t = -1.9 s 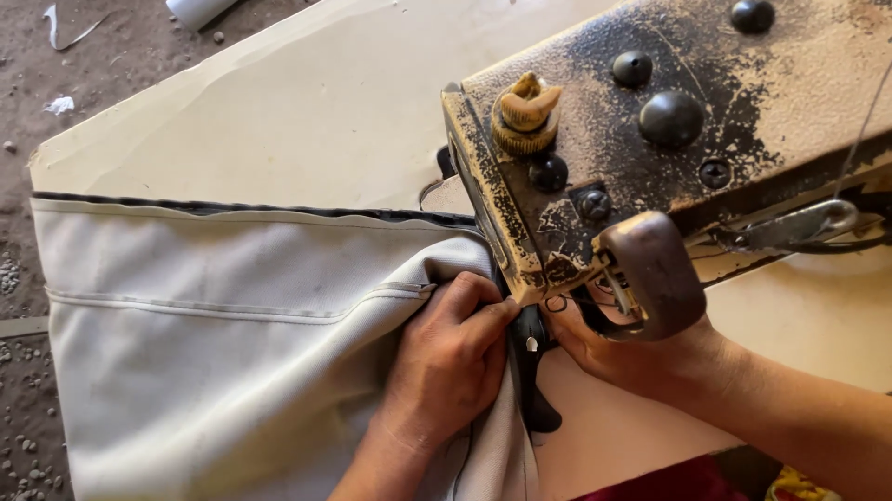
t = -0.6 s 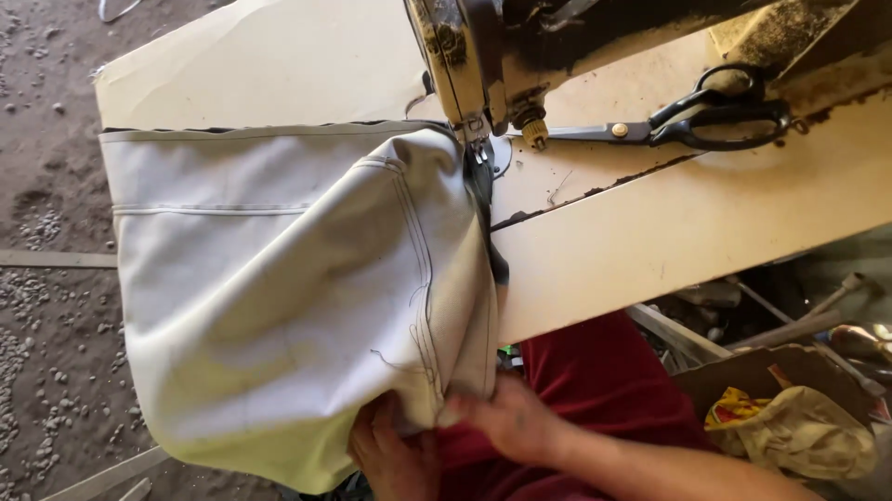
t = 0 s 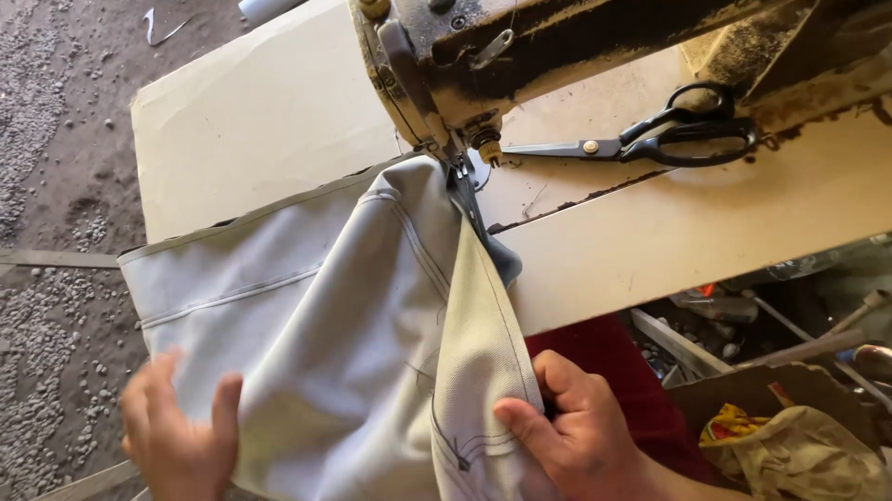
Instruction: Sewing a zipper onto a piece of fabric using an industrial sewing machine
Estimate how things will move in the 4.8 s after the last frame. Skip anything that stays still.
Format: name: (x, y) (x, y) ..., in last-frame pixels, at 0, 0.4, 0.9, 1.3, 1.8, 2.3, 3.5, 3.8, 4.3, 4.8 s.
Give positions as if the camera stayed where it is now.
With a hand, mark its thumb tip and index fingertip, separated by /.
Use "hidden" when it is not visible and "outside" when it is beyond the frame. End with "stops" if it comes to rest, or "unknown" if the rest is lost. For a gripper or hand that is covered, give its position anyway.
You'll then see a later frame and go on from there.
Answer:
light grey fabric with black zipper: (348, 341) (321, 311) (297, 265) (296, 267) (321, 280) (336, 303) (300, 321) (288, 317) (271, 328) (253, 336)
black-handled tailor scissors: (627, 145) (627, 145) (627, 145) (627, 145) (627, 145) (627, 145) (627, 145) (627, 145) (584, 163) (586, 236)
left hand: (234, 382)/(170, 354) (186, 261)/(179, 275) (434, 275)/(419, 272) (405, 269)/(397, 274) (483, 327)/(481, 266) (493, 399)/(471, 322) (461, 419)/(410, 380) (386, 385)/(361, 360) (392, 327)/(393, 316) (359, 351)/(380, 349)
right hand: (503, 404)/(540, 415) (447, 435)/(483, 406) (477, 316)/(457, 281) (473, 281)/(473, 298) (492, 304)/(491, 309) (510, 328)/(495, 322) outside outside (547, 173)/(592, 155) (559, 238)/(545, 208)

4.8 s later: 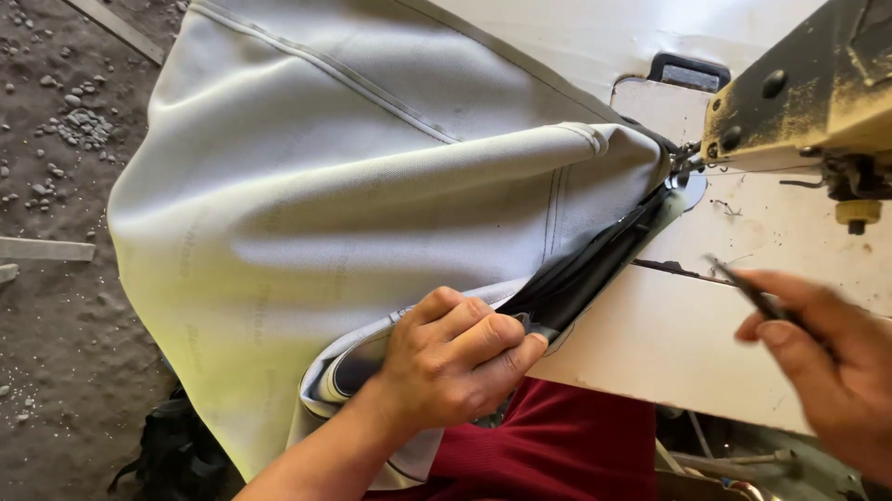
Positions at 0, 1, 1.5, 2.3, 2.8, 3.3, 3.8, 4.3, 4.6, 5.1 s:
light grey fabric with black zipper: (369, 230) (360, 229) (362, 227) (370, 267) (358, 271) (353, 273) (351, 275) (344, 271) (340, 269) (358, 243)
black-handled tailor scissors: (822, 342) (728, 338) (741, 337) (720, 347) (710, 348) (712, 366) (714, 366) (696, 373) (692, 373) (879, 323)
left hand: (527, 337)/(541, 342) (531, 337)/(537, 345) (534, 347)/(517, 367) (509, 360)/(490, 365) (510, 366)/(487, 375) (517, 400)/(493, 418) (516, 421)/(503, 446) (514, 434)/(498, 466) (505, 435)/(495, 466) (537, 446)/(556, 440)
right hand: (769, 320)/(755, 274) (587, 337)/(645, 341) (601, 343)/(634, 324) (577, 345)/(632, 355) (562, 356)/(615, 355) (555, 369)/(609, 363) (561, 376)/(624, 378) (551, 387)/(580, 356) (546, 387)/(571, 351) (760, 285)/(774, 269)

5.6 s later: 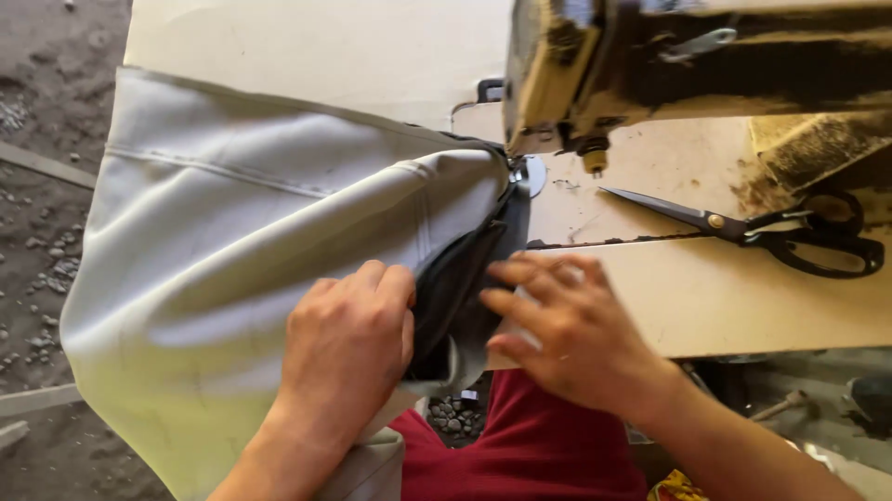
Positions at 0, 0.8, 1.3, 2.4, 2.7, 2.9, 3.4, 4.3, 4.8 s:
light grey fabric with black zipper: (272, 278) (291, 275) (293, 265) (292, 235) (292, 222) (285, 216) stops
black-handled tailor scissors: (746, 228) (746, 228) (746, 228) (737, 202) (687, 187) (663, 176) (670, 197) (665, 195) (634, 167)
left hand: (397, 311)/(402, 308) (457, 269)/(464, 267) (507, 265)/(495, 244) (490, 282)/(518, 244) (490, 276)/(517, 245) (487, 277)/(515, 248) stops
right hand: (495, 337)/(486, 297) (506, 238)/(512, 221) (502, 263)/(517, 250) (619, 207)/(623, 188) (551, 201)/(605, 220) (537, 199)/(544, 185) (618, 210)/(546, 210) (645, 206)/(556, 220) (520, 197)/(558, 209)

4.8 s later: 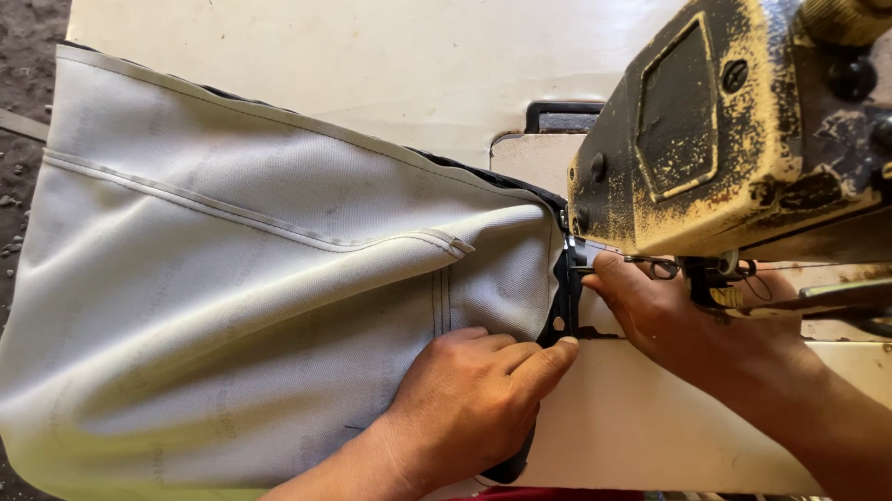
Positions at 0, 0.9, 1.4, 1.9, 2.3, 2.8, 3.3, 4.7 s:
light grey fabric with black zipper: (272, 285) (269, 289) (281, 294) (310, 294) (309, 294) (302, 288) (299, 259) (299, 221)
black-handled tailor scissors: (774, 289) (775, 306) (878, 281) stops
left hand: (527, 382)/(571, 348) (532, 379)/(566, 354) (554, 338)/(546, 338) (567, 354)/(557, 357) (557, 354)/(536, 356) (560, 364)/(565, 338) (565, 364)/(557, 353) (565, 336)/(564, 330)
right hand: (580, 269)/(630, 295) (593, 282)/(642, 304) (520, 452)/(529, 425) (568, 353)/(577, 321) (562, 328)/(564, 320) (552, 384)/(562, 386) (555, 415)/(547, 425) (633, 318)/(651, 328)

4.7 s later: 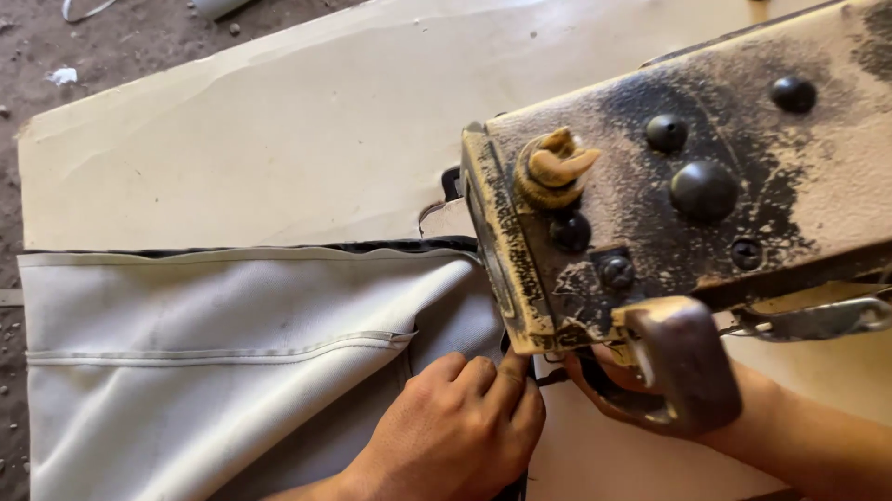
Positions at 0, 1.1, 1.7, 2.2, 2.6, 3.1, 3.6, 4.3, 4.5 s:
light grey fabric with black zipper: (244, 369) (246, 385) (255, 382) (257, 413) (270, 412) (270, 395) (263, 397) stops
left hand: (521, 398)/(522, 389) (507, 426)/(522, 414) (516, 419)/(537, 402) (533, 437)/(515, 365) (522, 434)/(528, 406) (530, 413)/(525, 407) (537, 418)/(530, 421) (525, 420)/(523, 405) (537, 427)/(524, 406)
right hand: (588, 353)/(609, 356) (577, 352)/(548, 343) (573, 353)/(599, 369) (559, 348)/(566, 349) (542, 356)/(597, 362) (552, 381)/(541, 354) (539, 352)/(593, 347) (633, 353)/(611, 324) (590, 332)/(606, 326)

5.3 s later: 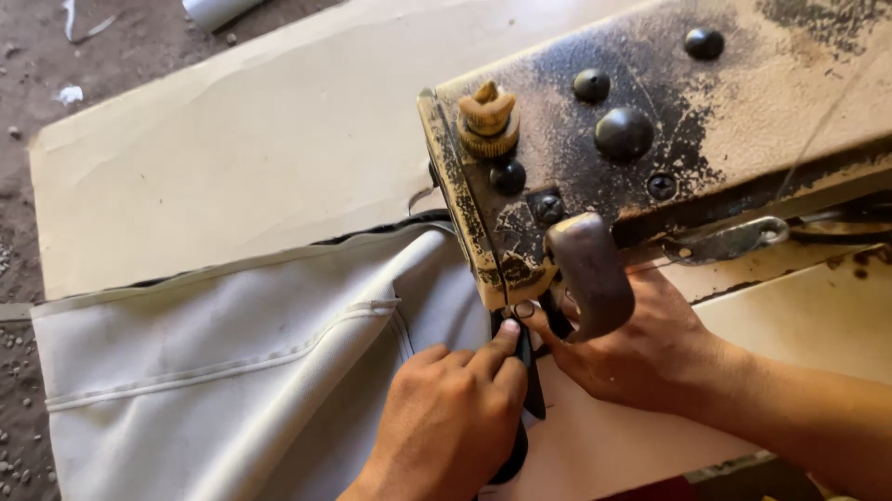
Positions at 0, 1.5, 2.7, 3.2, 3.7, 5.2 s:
light grey fabric with black zipper: (258, 383) (267, 390) (295, 458) (301, 422) (306, 384) (289, 457)
left hand: (500, 381)/(508, 363) (514, 356)/(515, 371) outside unknown
right hand: (539, 320)/(529, 317) (568, 331)/(553, 322) outside unknown

